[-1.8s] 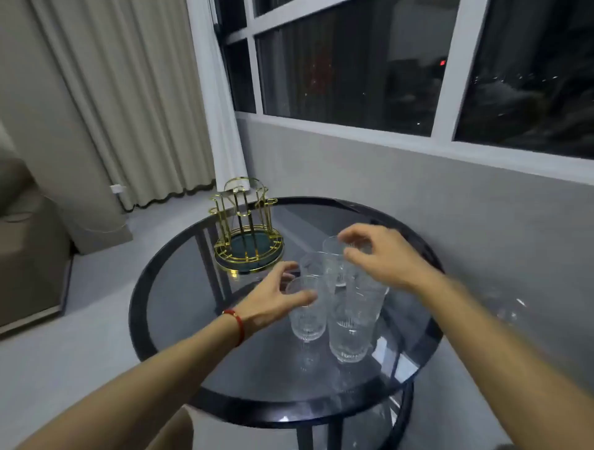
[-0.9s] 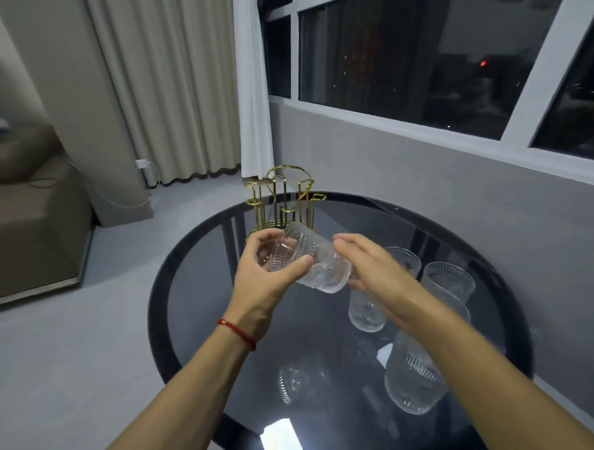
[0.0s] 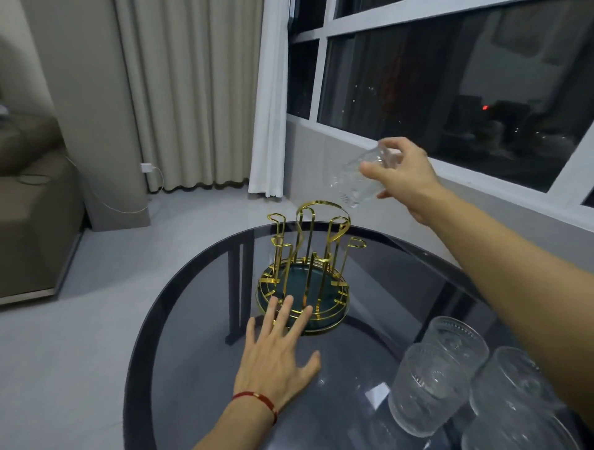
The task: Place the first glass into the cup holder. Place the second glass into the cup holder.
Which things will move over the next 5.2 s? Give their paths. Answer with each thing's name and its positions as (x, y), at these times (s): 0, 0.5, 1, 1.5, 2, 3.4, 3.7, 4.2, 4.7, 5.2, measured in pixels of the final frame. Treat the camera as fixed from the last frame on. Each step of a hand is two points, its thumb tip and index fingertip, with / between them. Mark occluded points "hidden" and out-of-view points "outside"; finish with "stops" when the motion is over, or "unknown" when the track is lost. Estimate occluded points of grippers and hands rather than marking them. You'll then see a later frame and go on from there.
ribbed clear drinking glass: (360, 178) (304, 221) (304, 227) stops
ribbed clear drinking glass: outside outside outside outside outside (384, 318) (421, 259) (368, 210) (345, 226) (339, 238)
left hand: (319, 349)/(309, 300) (322, 353)/(313, 303) (322, 351)/(313, 301) (322, 352)/(314, 306) (461, 445)/(456, 416) (349, 313)/(341, 291) (321, 339)/(313, 303) stops
right hand: (360, 163)/(379, 142) (300, 215)/(292, 198) (298, 211)/(290, 209) (367, 218)/(353, 206) (587, 388)/(576, 362) (413, 318)/(418, 278) (432, 248)/(451, 221) (366, 196)/(380, 175) (352, 220)/(351, 194) (342, 239)/(330, 211)

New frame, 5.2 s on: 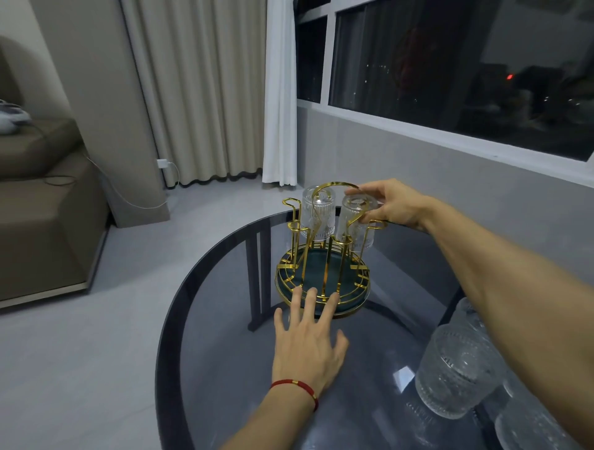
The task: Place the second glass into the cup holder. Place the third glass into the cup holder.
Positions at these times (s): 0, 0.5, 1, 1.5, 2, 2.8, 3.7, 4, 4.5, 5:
ribbed clear drinking glass: (458, 371) (458, 371) (458, 371) (439, 374) (376, 322) (360, 215) (293, 213) (288, 221) stops
left hand: (341, 326)/(334, 288) (342, 330)/(335, 289) (472, 402)/(434, 320) (481, 396)/(422, 313) (403, 342)/(359, 282) (327, 332)/(319, 290) (325, 334)/(320, 291) (323, 335)/(319, 291) (320, 332)/(318, 290) (326, 339)/(318, 296)
right hand: (360, 221)/(346, 193) (432, 229)/(415, 217) (579, 346)/(554, 323) (582, 364)/(551, 346) (410, 315)/(366, 308) (379, 196)/(398, 170) (276, 197)/(289, 179) (287, 214)/(285, 189) (304, 229)/(303, 194) (503, 432)/(515, 360)

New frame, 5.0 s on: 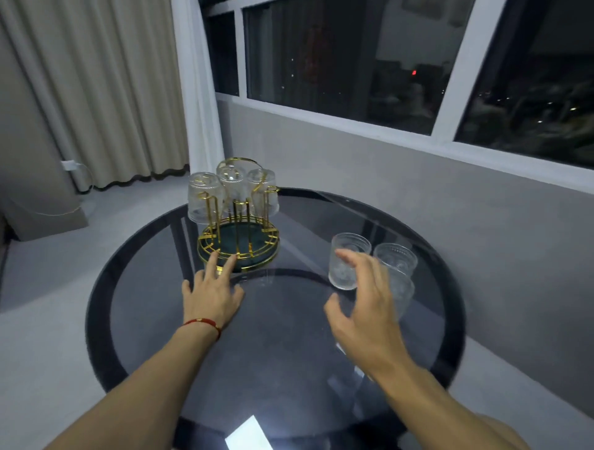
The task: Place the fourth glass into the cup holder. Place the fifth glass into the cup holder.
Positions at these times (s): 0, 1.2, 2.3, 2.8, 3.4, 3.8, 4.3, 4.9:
ribbed clear drinking glass: (394, 293) (278, 260) (269, 196) (265, 207) stops
ribbed clear drinking glass: (394, 263) (394, 263) (394, 263) (394, 263) (394, 263) (389, 272) (386, 257) (277, 258)
left hand: (241, 284)/(232, 253) (284, 246)/(262, 228) (253, 278)/(240, 248) (253, 280)/(240, 250) (257, 287)/(247, 261) (310, 290)/(303, 260) (352, 288)/(331, 251) (269, 248)/(253, 238)
right hand: (335, 294)/(339, 251) (308, 256)/(288, 255) (267, 181)/(272, 160) (254, 203)/(266, 175) (335, 266)/(333, 238) (380, 277)/(421, 242) (369, 274)/(386, 229) (296, 251)/(287, 248)

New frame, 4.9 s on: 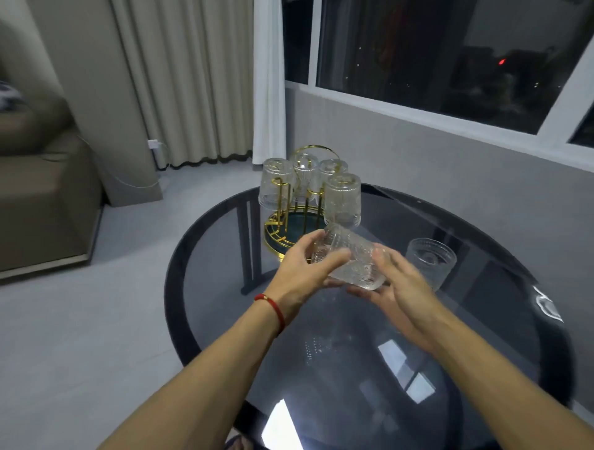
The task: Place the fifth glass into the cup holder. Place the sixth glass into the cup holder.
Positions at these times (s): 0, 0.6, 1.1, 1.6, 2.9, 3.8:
ribbed clear drinking glass: (351, 257) (293, 170) (280, 195) (278, 203) stops
ribbed clear drinking glass: (429, 264) (429, 264) (429, 264) (429, 264) (358, 262) (315, 194)
left hand: (348, 245)/(327, 232) (313, 278)/(303, 249) (308, 278)/(301, 249) (307, 277)/(303, 250) (361, 252)/(328, 234) (306, 273)/(297, 241)
right hand: (374, 252)/(362, 248) (288, 162)/(314, 128) (271, 188)/(290, 160) (283, 204)/(292, 178) (375, 261)/(370, 253) (304, 179)/(319, 153)

